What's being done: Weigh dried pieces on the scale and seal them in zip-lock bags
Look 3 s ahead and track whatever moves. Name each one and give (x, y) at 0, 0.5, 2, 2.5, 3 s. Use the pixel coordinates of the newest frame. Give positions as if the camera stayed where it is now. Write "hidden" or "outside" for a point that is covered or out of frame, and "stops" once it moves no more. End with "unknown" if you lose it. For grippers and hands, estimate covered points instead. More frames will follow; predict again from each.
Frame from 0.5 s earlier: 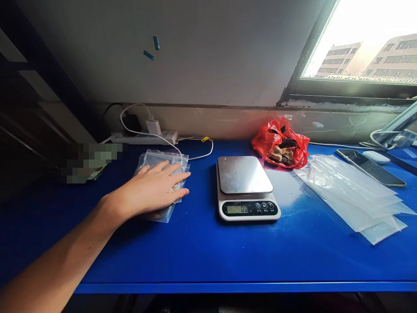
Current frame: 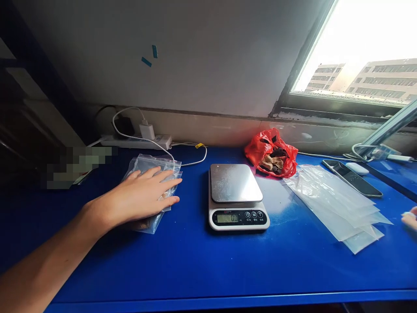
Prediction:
clear zip-lock bag of dried pieces: (149, 197) (146, 194) (143, 190) stops
tan dried piece: hidden hidden (279, 155) (281, 153) (255, 164)

